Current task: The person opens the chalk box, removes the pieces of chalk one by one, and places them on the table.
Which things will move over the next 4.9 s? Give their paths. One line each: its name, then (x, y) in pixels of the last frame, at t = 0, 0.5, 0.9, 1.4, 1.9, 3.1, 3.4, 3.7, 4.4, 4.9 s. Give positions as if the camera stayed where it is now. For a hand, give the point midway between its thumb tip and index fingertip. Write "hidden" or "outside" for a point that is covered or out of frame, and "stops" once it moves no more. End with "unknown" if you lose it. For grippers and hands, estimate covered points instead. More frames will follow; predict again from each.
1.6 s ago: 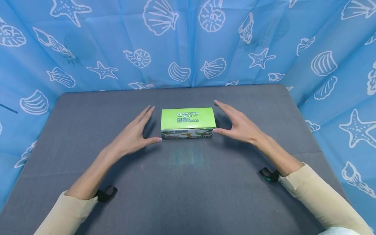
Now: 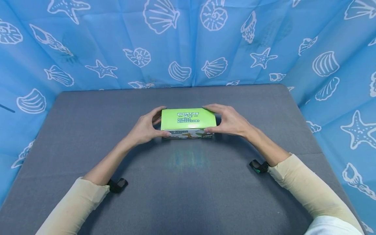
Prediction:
right hand: (207, 119) (208, 117) (209, 116) (211, 115) (213, 114) (224, 105) (220, 105) (218, 106) (215, 113) (214, 114)

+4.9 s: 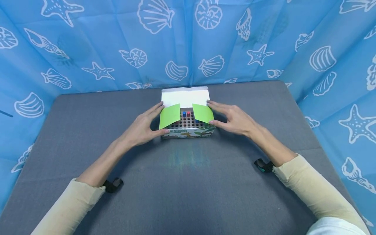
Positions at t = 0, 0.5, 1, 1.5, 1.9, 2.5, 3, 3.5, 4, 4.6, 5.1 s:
left hand: (171, 118) (170, 118) (172, 116) (170, 114) (167, 113) (160, 108) (157, 108) (154, 112) (154, 117) (160, 119) (166, 119)
right hand: (212, 113) (212, 115) (210, 115) (213, 113) (215, 110) (220, 106) (225, 105) (229, 108) (231, 114) (228, 121) (222, 121)

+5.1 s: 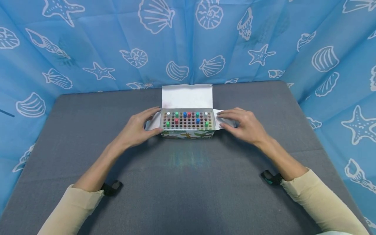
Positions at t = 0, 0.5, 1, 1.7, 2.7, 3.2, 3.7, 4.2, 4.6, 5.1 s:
white chalk stick: (206, 113) (206, 113) (206, 113) (206, 113) (206, 110) (205, 109) (200, 118) (191, 132) (184, 143) (179, 154)
right hand: (223, 121) (218, 115) (211, 113) (208, 114) (208, 107) (209, 103) (204, 108) (195, 122) (188, 133) (182, 143)

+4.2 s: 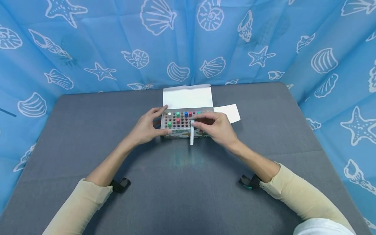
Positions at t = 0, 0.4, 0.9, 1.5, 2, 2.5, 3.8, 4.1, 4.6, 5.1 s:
white chalk stick: (192, 133) (185, 143) (179, 154) (178, 156) stops
right hand: (196, 123) (188, 133) (183, 143) (181, 145) (183, 147) (186, 144) (209, 117) (213, 115) (213, 118) (211, 122)

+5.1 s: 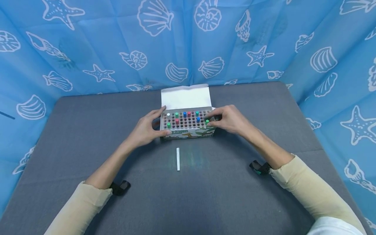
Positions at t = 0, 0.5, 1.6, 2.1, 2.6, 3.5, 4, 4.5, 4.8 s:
green chalk stick: (207, 121) (206, 121) (207, 115) (207, 116) (197, 132) (187, 152) (184, 156) (182, 158) (181, 158)
right hand: (210, 122) (208, 121) (210, 109) (212, 108) (200, 122) (190, 142) (187, 146) stops

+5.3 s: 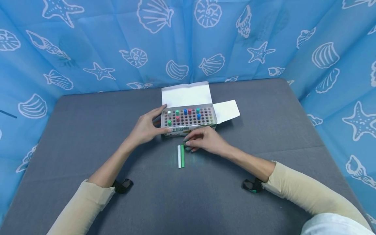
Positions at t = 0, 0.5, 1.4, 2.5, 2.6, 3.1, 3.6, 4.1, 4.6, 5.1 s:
right hand: (189, 142) (191, 136) (201, 118) (204, 115) (203, 115) (202, 118) (202, 115) (202, 111) (205, 105) (202, 115)

